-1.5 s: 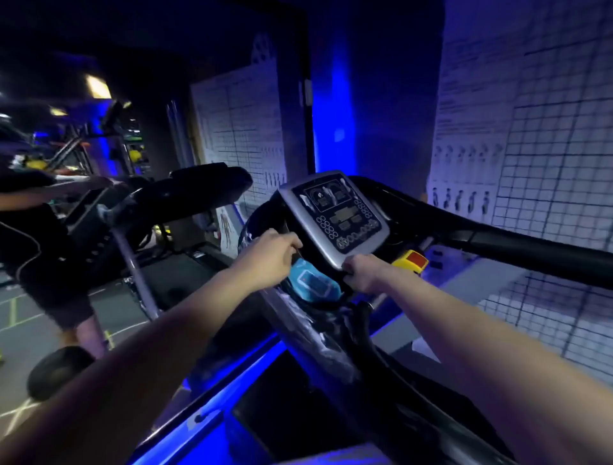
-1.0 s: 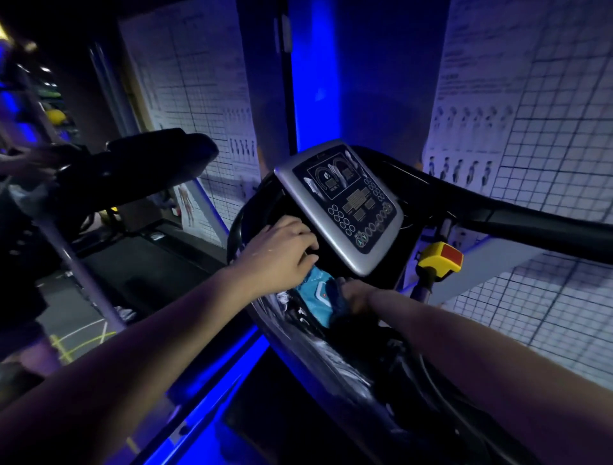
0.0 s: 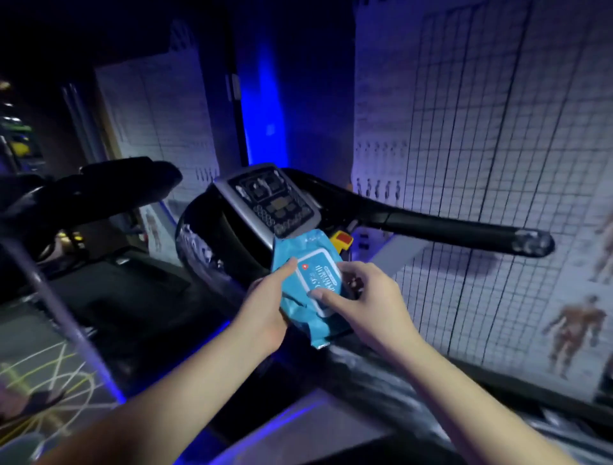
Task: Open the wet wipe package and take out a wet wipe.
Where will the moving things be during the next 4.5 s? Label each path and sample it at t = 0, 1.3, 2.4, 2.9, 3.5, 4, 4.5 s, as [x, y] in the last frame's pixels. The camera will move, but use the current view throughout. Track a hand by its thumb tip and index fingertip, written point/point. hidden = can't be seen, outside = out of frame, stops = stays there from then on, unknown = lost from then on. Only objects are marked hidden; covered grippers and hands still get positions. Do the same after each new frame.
teal wet wipe package: [311, 285] [96, 371] [96, 360] [106, 378] [109, 384] [113, 388] [102, 389]
left hand: [300, 261]/[310, 268] [73, 369]/[96, 363] [66, 312]/[107, 340] [111, 340]/[125, 345] [110, 338]/[108, 351] [113, 371]/[118, 354] [116, 358]/[112, 357]
right hand: [311, 292]/[334, 275] [95, 362]/[94, 354] [109, 314]/[108, 315] [115, 323]/[109, 316] [110, 352]/[114, 354] [122, 341]/[123, 340] [98, 350]/[101, 350]

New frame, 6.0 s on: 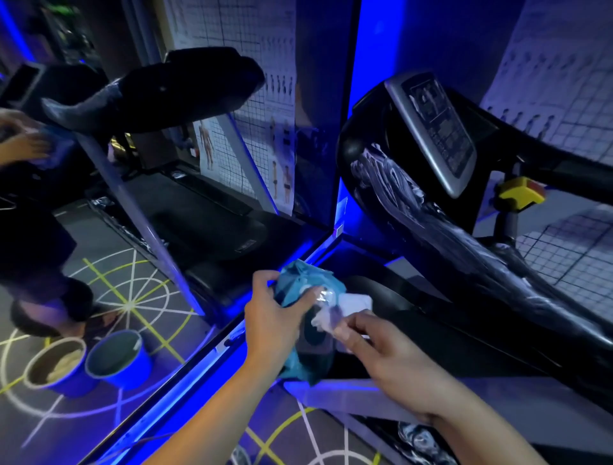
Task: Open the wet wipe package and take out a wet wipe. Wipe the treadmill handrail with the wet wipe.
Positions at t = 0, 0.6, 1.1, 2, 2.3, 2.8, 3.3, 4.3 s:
teal wet wipe package: [306, 321] [329, 344] [320, 332] [300, 263] [303, 263] [337, 267] [343, 266] [313, 226]
white wet wipe: [328, 319] [349, 298] [346, 281] [365, 134] [365, 146] [368, 158] [370, 160] [390, 177]
left hand: [320, 290]/[286, 283] [323, 303]/[327, 312] [313, 310]/[315, 304] [281, 239]/[286, 246] [287, 247]/[283, 246] [323, 249]/[311, 246] [331, 249]/[317, 251] [309, 204]/[300, 204]
right hand: [334, 329]/[331, 345] [363, 272]/[355, 294] [357, 274]/[333, 287] [385, 127]/[367, 123] [399, 149]/[370, 148] [397, 156]/[369, 155] [397, 152]/[363, 146] [401, 193]/[392, 169]

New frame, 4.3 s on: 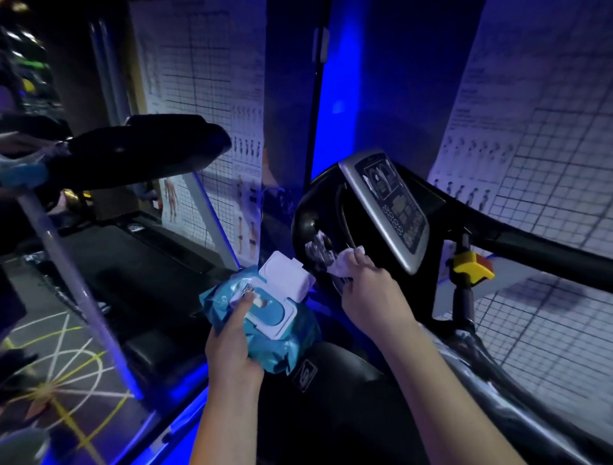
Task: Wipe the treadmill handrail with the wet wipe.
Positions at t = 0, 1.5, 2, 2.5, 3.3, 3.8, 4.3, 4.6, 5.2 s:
teal wet wipe package: [262, 316] [260, 332] [271, 332] [274, 328] [283, 320] [263, 322] [220, 324] [236, 323] [226, 329]
white wet wipe: [345, 264] [361, 300] [372, 312] [384, 314] [439, 340] [449, 346] [313, 211] [314, 248] [323, 253]
left hand: [257, 292]/[248, 289] [254, 307]/[247, 303] [267, 308]/[259, 300] [270, 304]/[258, 298] [278, 297]/[262, 290] [255, 302]/[240, 300] [210, 300]/[197, 300] [225, 295]/[213, 294] [213, 302]/[201, 303]
right hand: [356, 282]/[346, 254] [366, 308]/[362, 279] [392, 341]/[384, 288] [406, 345]/[391, 288] [453, 389]/[438, 337] [457, 386]/[441, 340] [328, 211]/[314, 193] [329, 245]/[318, 250] [325, 252]/[326, 250]

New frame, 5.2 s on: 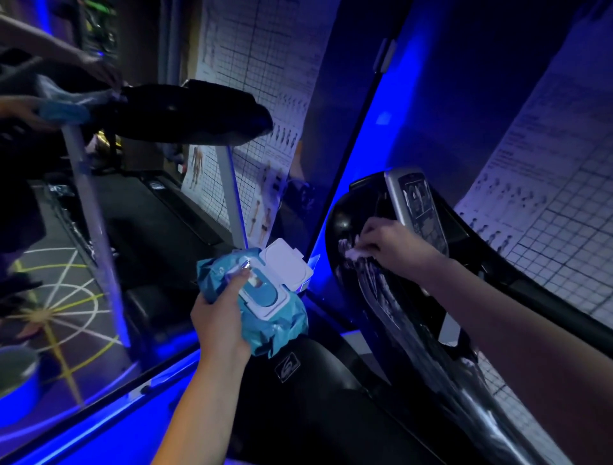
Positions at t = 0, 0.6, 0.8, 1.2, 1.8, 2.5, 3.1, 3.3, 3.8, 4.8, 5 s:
teal wet wipe package: [255, 298] [256, 306] [253, 306] [260, 304] [258, 315] [260, 313] [259, 325] [257, 326] [253, 329] [256, 321] [253, 323]
white wet wipe: [356, 252] [348, 231] [362, 275] [345, 230] [348, 227] [344, 246] [338, 255] [361, 291] [336, 278] [325, 266] [346, 303]
left hand: [251, 270]/[237, 269] [256, 275]/[245, 272] [256, 274]/[243, 270] [263, 273]/[250, 269] [259, 284]/[247, 280] [259, 285]/[250, 281] [258, 296]/[249, 293] [256, 297]/[245, 296] [251, 299]/[242, 299] [254, 291]/[245, 290] [251, 294]/[242, 294]
right hand: [359, 252]/[359, 251] [361, 231]/[362, 233] [366, 273]/[366, 276] [359, 233]/[356, 235] [362, 225]/[358, 225] [348, 241]/[349, 240] [338, 252]/[343, 255] [367, 287]/[363, 290] [342, 279]/[348, 279] [323, 259]/[334, 258] [347, 297]/[353, 294]

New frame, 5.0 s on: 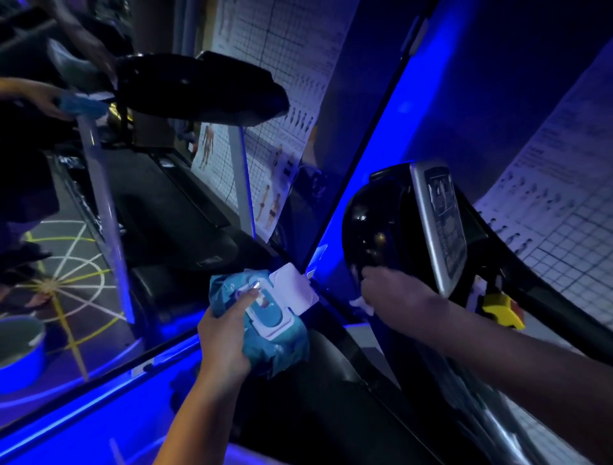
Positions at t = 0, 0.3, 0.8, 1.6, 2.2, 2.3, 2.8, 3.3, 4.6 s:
teal wet wipe package: [262, 319] [260, 308] [263, 318] [244, 327] [271, 332] [280, 334] [296, 331] [294, 327] [288, 340]
white wet wipe: [362, 304] [342, 264] [348, 264] [358, 305] [359, 249] [362, 262] [373, 269] [377, 262] [407, 331]
left hand: [260, 289]/[251, 286] [256, 285]/[247, 281] [261, 291]/[250, 287] [240, 301]/[233, 296] [270, 304]/[261, 301] [281, 306]/[269, 302] [299, 304]/[289, 298] [299, 301]/[288, 295] [294, 316]/[282, 310]
right hand: [363, 298]/[370, 295] [358, 271]/[347, 262] [360, 269]/[361, 270] [367, 300]/[367, 301] [380, 254]/[382, 265] [381, 264]/[380, 271] [387, 267]/[380, 276] [397, 270]/[387, 275] [429, 350]/[426, 333]

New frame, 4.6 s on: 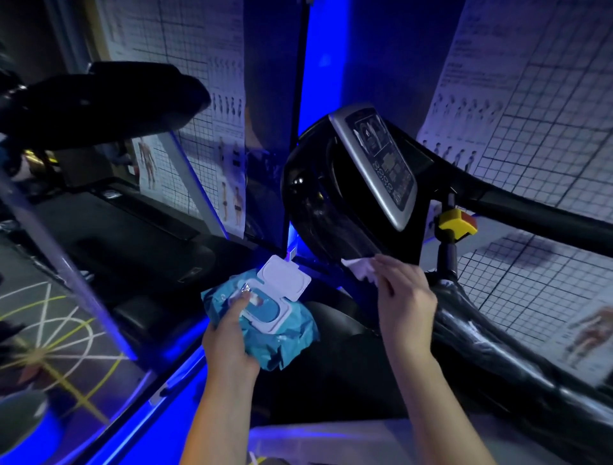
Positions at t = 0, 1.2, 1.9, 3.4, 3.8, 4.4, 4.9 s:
teal wet wipe package: [261, 316] [273, 320] [286, 307] [297, 308] [313, 313] [301, 315] [313, 317]
white wet wipe: [361, 268] [384, 272] [398, 299] [475, 331] [506, 354] [479, 321] [454, 269]
left hand: [256, 293]/[247, 292] [270, 298]/[256, 292] [282, 288]/[262, 281] [284, 289]/[268, 281] [310, 295]/[299, 284] [300, 299]/[281, 286] [312, 296]/[296, 287]
right hand: [384, 278]/[377, 264] [399, 292]/[389, 277] [397, 302]/[406, 309] [473, 334]/[478, 354] [519, 354]/[529, 371] [481, 331]/[483, 335] [458, 257]/[452, 259]

